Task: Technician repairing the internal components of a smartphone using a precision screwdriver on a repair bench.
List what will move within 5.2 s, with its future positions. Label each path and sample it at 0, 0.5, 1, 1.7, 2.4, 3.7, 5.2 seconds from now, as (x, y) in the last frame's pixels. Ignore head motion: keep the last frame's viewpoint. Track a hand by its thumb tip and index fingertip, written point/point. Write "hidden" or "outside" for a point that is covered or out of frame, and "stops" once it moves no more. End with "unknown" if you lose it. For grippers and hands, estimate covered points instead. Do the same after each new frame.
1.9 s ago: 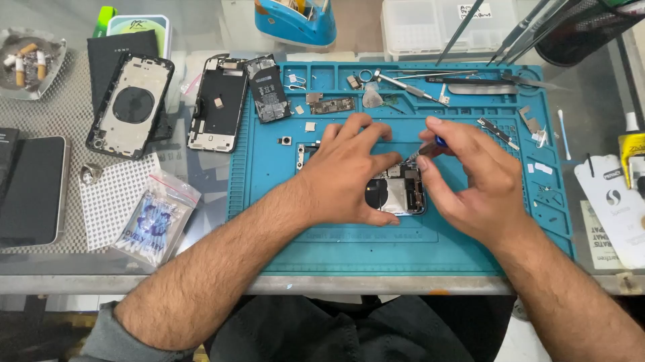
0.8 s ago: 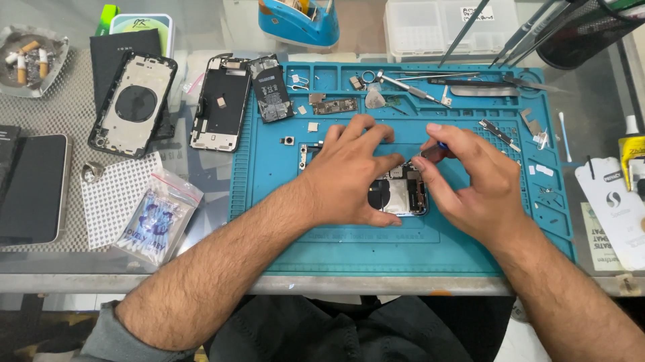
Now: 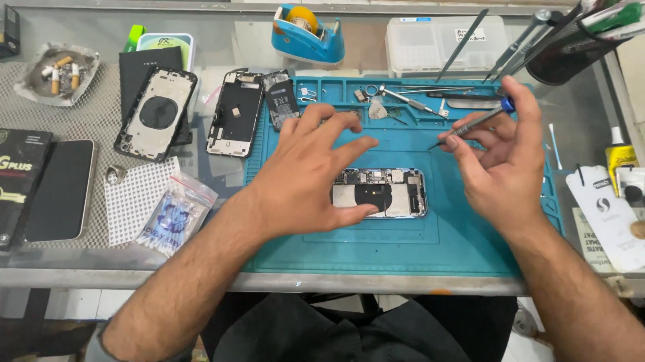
blue-capped precision screwdriver: (474, 122) (436, 83) (412, 99) (419, 99) (402, 123) (416, 148) (407, 154)
left hand: (371, 215)/(374, 144) (345, 194)/(347, 153) (326, 177)/(342, 151) (338, 173)/(340, 160) (341, 179)/(336, 166) (365, 228)/(349, 167) (364, 226)/(347, 169)
right hand: (453, 139)/(504, 83) (417, 106)/(453, 49) (400, 116)/(423, 71) (404, 116)/(434, 69) (395, 142)/(409, 92) (402, 168)/(425, 123) (391, 163)/(408, 133)

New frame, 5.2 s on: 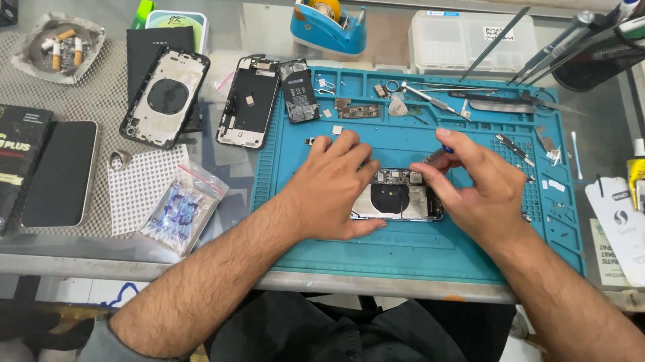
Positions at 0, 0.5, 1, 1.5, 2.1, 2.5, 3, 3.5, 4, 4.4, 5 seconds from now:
blue-capped precision screwdriver: (434, 157) (437, 160) (436, 157) (435, 161) (436, 158) (440, 153) (544, 74) (476, 106) hidden hidden hidden
silver precision screwdriver: (433, 101) (433, 101) (433, 101) (433, 101) (433, 101) (433, 101) (433, 101) (433, 101) (447, 82) (468, 98) (443, 107)
left hand: (383, 228)/(368, 168) (382, 228)/(371, 166) (382, 228)/(371, 166) (383, 228)/(370, 167) (383, 229)/(371, 165) (383, 229)/(370, 168) (380, 230)/(366, 170) (379, 229)/(360, 171) (379, 230)/(368, 167) (384, 229)/(378, 153) (377, 230)/(374, 154)
right hand: (415, 164)/(439, 135) (427, 163)/(442, 138) (431, 160)/(441, 134) (424, 164)/(438, 143) (425, 165)/(439, 139) (428, 169)/(448, 128) (530, 80)/(531, 70) (461, 103)/(464, 89) (457, 93)/(448, 73) (439, 120)/(484, 59) (427, 126)/(462, 69)

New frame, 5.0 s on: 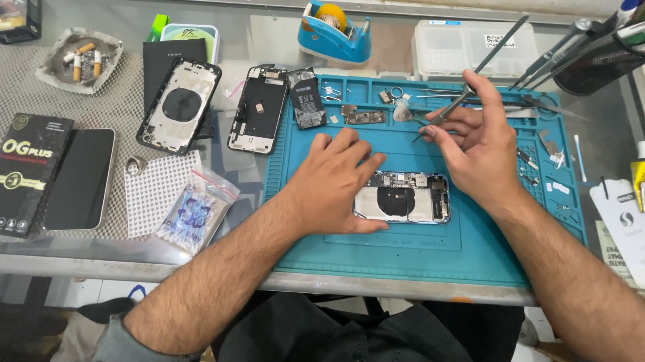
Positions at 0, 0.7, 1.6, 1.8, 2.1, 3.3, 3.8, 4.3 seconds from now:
silver precision screwdriver: (447, 110) (450, 160) (447, 161) (448, 160) (452, 158) (443, 168) (440, 172) (441, 174)
left hand: (384, 231)/(380, 157) (400, 185)/(389, 175) (394, 181)/(394, 175) (394, 182)/(395, 176) (399, 191)/(396, 168) (387, 234)/(394, 161) stops
right hand: (432, 130)/(465, 75) (427, 175)/(485, 136) (423, 179)/(479, 137) (424, 178)/(481, 135) (428, 176)/(487, 132) (425, 186)/(454, 144) (428, 179)/(448, 153) (429, 178)/(447, 155)

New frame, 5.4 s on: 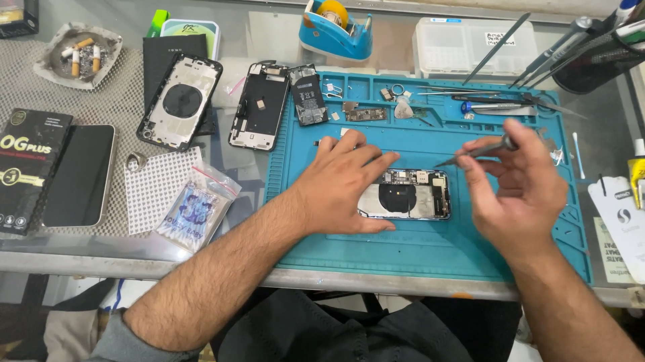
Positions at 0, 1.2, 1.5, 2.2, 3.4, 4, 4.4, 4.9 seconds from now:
silver precision screwdriver: (480, 152) (470, 59) stops
left hand: (391, 233)/(396, 155) (365, 175)/(372, 140) (362, 172)/(369, 140) (369, 179)/(390, 155) (356, 200)/(359, 163) stops
right hand: (466, 159)/(506, 124) (462, 63)/(477, 23) (456, 68)/(489, 5) (409, 237)/(402, 156) (388, 227)/(377, 177) (385, 224)/(374, 178) (381, 222)/(371, 177) (375, 221)/(369, 174)

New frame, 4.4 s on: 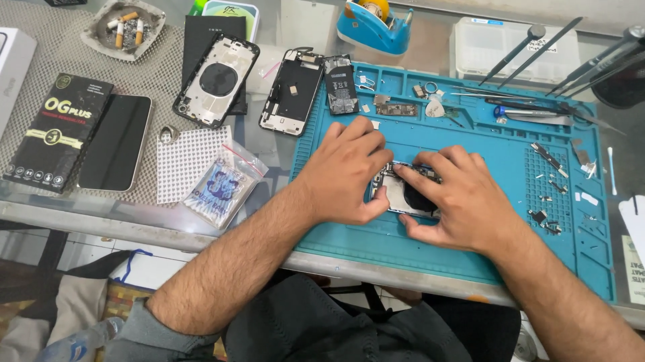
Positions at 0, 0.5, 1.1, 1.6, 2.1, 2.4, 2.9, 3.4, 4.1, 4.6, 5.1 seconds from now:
small phone camera module: hidden hidden hidden hidden (351, 134) (351, 134) (352, 134) (350, 135) (394, 138) (401, 140) (403, 142)
left hand: (381, 194)/(387, 163) (381, 190)/(388, 159) (379, 191)/(387, 156) (375, 188)/(385, 153) (334, 129)/(344, 104) (347, 142)/(346, 120) (351, 141)/(351, 123) (355, 140)/(348, 129) (391, 138)/(398, 129) (395, 143)/(402, 130) (397, 145)/(405, 132)
right hand: (403, 217)/(398, 171) (398, 215)/(398, 168) (398, 218)/(394, 169) (403, 220)/(397, 167) (426, 194)/(433, 147) (432, 182)/(438, 148) (431, 182)/(433, 154) (431, 181)/(434, 155) (397, 151)/(391, 142) (403, 152)/(389, 148) (404, 153)/(391, 153)

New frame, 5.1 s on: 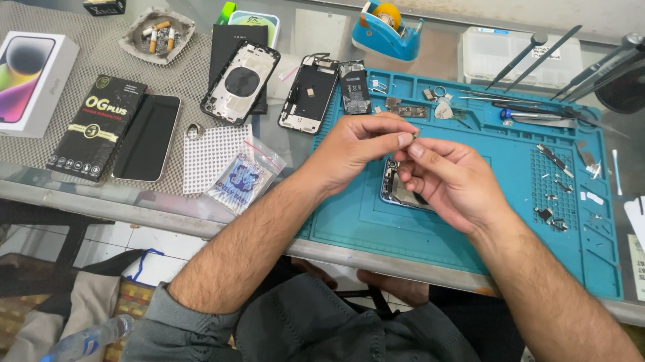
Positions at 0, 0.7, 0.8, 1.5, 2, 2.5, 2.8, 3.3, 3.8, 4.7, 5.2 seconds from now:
small phone camera module: (414, 137) (410, 146) (410, 146) (406, 149) (404, 145) (401, 156) (397, 159) (392, 161) stops
left hand: (408, 139)/(416, 127) (403, 156)/(418, 133) (400, 154)/(413, 136) (399, 152)/(405, 143) (397, 151)/(401, 140) (392, 162)/(397, 151) (382, 160)/(389, 150) (380, 163)/(387, 153) (375, 162)/(386, 156) (376, 171)/(392, 163) (377, 173)/(392, 164)
right hand: (414, 149)/(402, 148) (419, 153)/(414, 154) (419, 154)/(414, 153) (419, 162)/(418, 146) (414, 151)/(411, 146) (408, 158)/(407, 155) (404, 162)/(404, 159) (402, 165)/(402, 159) (402, 166)/(400, 160) stops

